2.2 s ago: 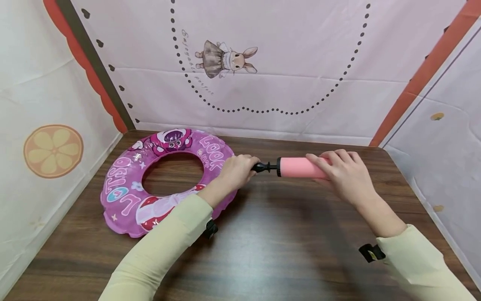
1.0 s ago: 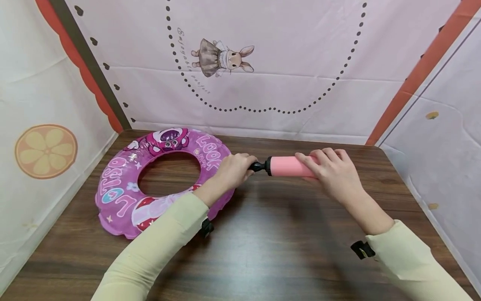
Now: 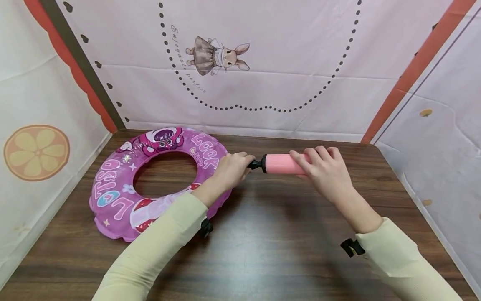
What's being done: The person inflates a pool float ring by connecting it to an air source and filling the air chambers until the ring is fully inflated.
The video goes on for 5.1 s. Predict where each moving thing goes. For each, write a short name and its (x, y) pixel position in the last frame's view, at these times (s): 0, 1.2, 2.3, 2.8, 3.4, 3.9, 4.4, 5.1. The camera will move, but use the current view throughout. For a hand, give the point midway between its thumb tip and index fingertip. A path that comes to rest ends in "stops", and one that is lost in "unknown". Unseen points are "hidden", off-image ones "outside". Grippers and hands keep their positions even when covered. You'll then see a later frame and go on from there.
pink hand air pump: (289, 164) (293, 163) (311, 164) (288, 166) (319, 162) (288, 162) (295, 165) (297, 165)
right hand: (294, 162) (300, 161) (330, 164) (292, 165) (343, 164) (294, 160) (303, 164) (307, 164)

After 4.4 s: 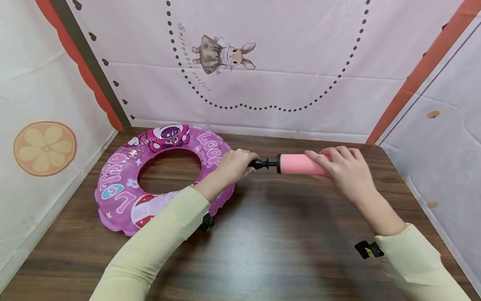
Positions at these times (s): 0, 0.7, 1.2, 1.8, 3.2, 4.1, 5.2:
pink hand air pump: (300, 164) (302, 164) (299, 167) (317, 165) (308, 164) (308, 165) (291, 162)
right hand: (309, 163) (312, 163) (307, 166) (338, 164) (323, 161) (324, 164) (295, 161)

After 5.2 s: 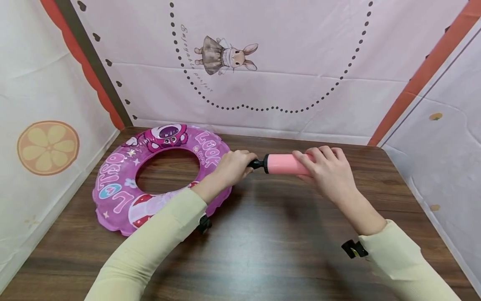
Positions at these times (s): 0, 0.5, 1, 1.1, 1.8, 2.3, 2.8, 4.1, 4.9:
purple inflatable swim ring: (162, 176) (159, 177) (159, 177) (159, 177) (158, 178) (159, 177) (158, 176) (169, 179) (174, 178)
pink hand air pump: (292, 164) (318, 161) (293, 162) (290, 162) (289, 161) (287, 161) (287, 161) (296, 162) (297, 176)
left hand: (252, 165) (248, 164) (250, 164) (250, 164) (249, 164) (248, 164) (248, 165) (229, 168) (231, 168)
right hand: (295, 163) (341, 161) (300, 160) (295, 161) (281, 162) (256, 162) (257, 163) (270, 161) (270, 173)

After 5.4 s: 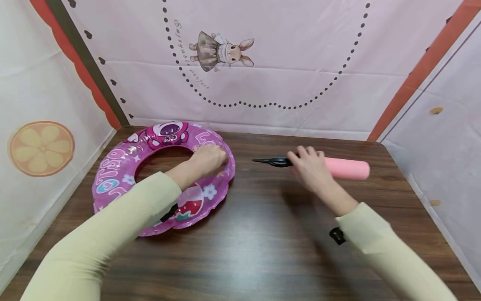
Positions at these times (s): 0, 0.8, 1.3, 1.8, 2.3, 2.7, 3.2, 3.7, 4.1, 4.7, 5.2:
purple inflatable swim ring: (165, 175) (169, 177) (171, 177) (172, 177) (177, 178) (179, 178) stops
pink hand air pump: (317, 166) (334, 176) (332, 178) (333, 178) (336, 183) stops
left hand: (221, 166) (227, 166) (230, 166) (231, 165) (236, 165) (240, 166) (240, 166) (237, 170) stops
right hand: (286, 163) (319, 160) (318, 162) (309, 154) (253, 167) (246, 170) (242, 165) (241, 166) (240, 167) (241, 166) (244, 170)

